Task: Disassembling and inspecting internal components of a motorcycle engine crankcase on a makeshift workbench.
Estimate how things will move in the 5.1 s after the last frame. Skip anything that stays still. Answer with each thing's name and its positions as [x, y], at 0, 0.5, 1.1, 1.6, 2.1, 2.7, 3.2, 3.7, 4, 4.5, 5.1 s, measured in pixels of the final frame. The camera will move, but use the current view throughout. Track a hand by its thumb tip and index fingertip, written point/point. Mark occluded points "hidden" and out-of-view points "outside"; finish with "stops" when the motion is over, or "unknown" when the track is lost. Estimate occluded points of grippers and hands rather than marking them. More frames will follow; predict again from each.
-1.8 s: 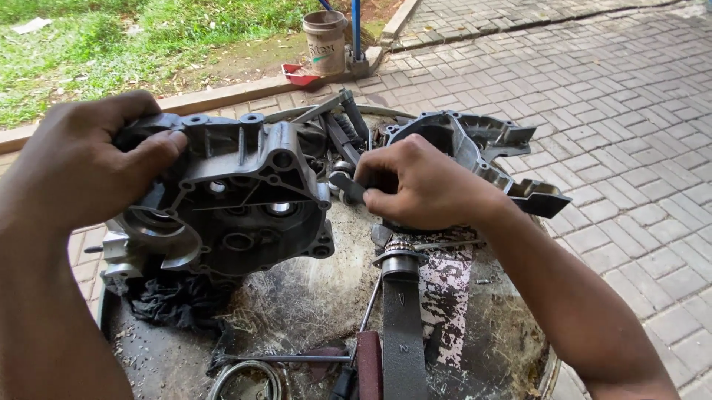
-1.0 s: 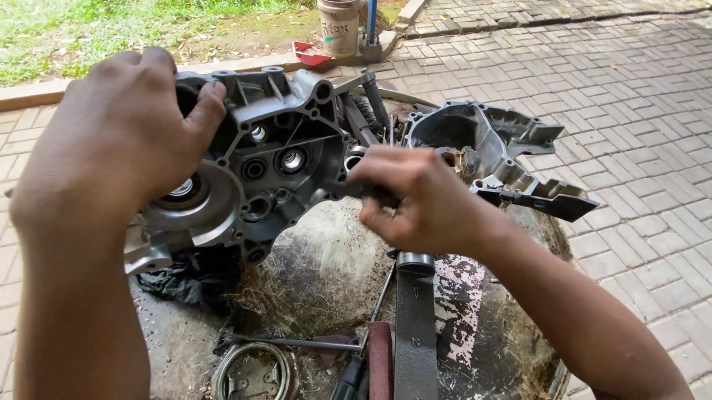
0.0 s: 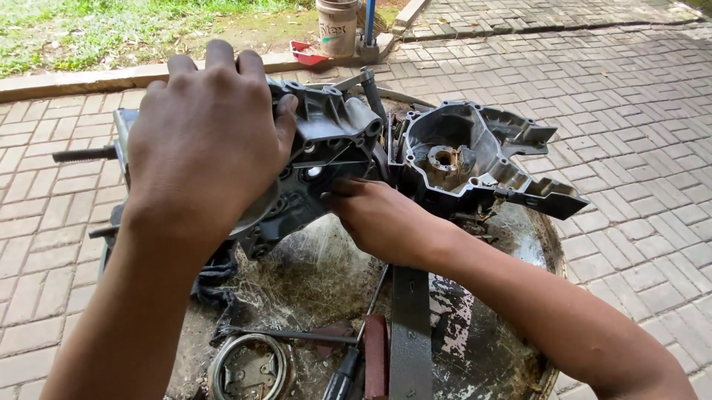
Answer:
grey crankcase half with bearings and studs: [273, 178] [280, 175] stops
right hand: [342, 211]/[316, 203] [340, 204]/[318, 201] [339, 210]/[320, 208] [341, 201]/[317, 197] [354, 199]/[321, 202] [340, 207]/[318, 208] [345, 210]/[325, 217] [330, 206]/[308, 208] [350, 219]/[311, 227] [335, 215]/[301, 208] [339, 211]/[309, 208]

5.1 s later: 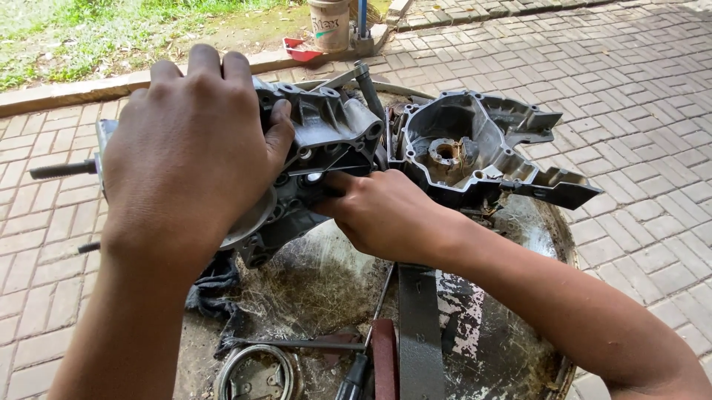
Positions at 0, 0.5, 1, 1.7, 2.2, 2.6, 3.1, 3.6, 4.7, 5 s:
right hand: [339, 213]/[308, 211] [334, 217]/[316, 207] [319, 230]/[308, 221] [295, 234]/[299, 230] [294, 235]/[293, 231] [304, 238]/[303, 235] [325, 210]/[328, 207] [320, 214]/[325, 211] [321, 215]/[322, 211] [331, 211]/[317, 205]

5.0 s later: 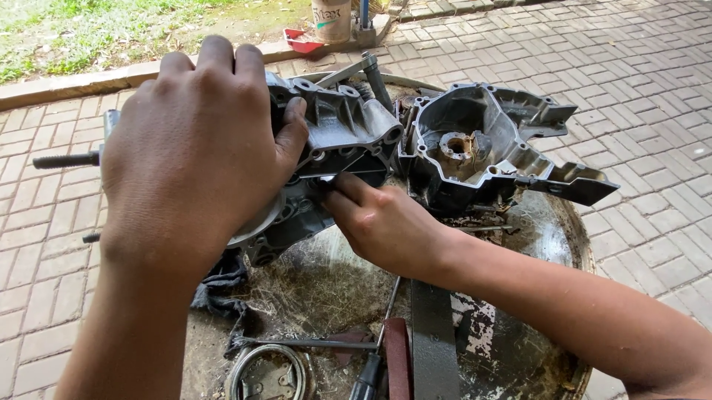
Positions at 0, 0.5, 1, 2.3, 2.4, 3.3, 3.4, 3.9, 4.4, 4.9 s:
right hand: [341, 208]/[326, 202] [342, 209]/[349, 207] [350, 205]/[345, 204] [355, 211]/[346, 204] [355, 211]/[340, 202] [339, 208]/[333, 184] [334, 203]/[335, 187] [338, 202]/[336, 188] [343, 198]/[342, 193] [340, 202]/[345, 190]

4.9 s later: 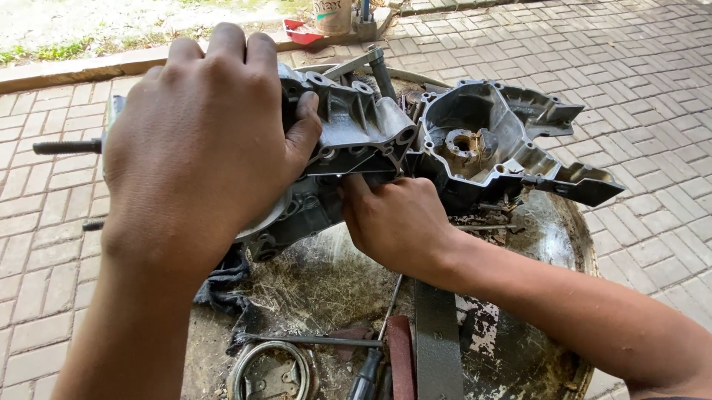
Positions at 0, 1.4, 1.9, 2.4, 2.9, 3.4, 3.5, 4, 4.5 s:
grey crankcase half with bearings and studs: [300, 174] [295, 178] [298, 169] [298, 168] [285, 163] [270, 154] stops
left hand: [320, 105]/[255, 54] [319, 107]/[246, 64] [326, 108]/[253, 65] [325, 108]/[249, 65] [316, 89]/[243, 62] [281, 63]/[218, 70] [282, 64]/[215, 58] [271, 65]/[200, 58] [259, 60]/[197, 49]
right hand: [345, 198]/[350, 186] [351, 204]/[352, 200] [338, 368]/[349, 341] [389, 222]/[407, 238] [363, 218]/[353, 189] [372, 176]/[370, 180] [340, 210]/[334, 187] [372, 161]/[364, 183] [351, 169]/[348, 181]

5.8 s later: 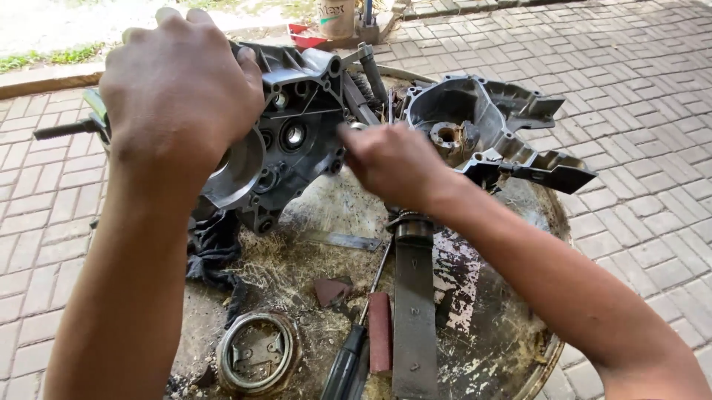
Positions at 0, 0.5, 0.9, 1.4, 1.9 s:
grey crankcase half with bearings and studs: [256, 140] [272, 151] stops
left hand: [248, 51]/[196, 50] [268, 61]/[214, 53] [271, 65]/[218, 49] [268, 65]/[212, 55] [271, 64]/[219, 59]
right hand: [346, 146]/[355, 161] [347, 185]/[351, 198] [374, 161]/[370, 175] [359, 179]/[363, 194] [351, 180]/[361, 193]

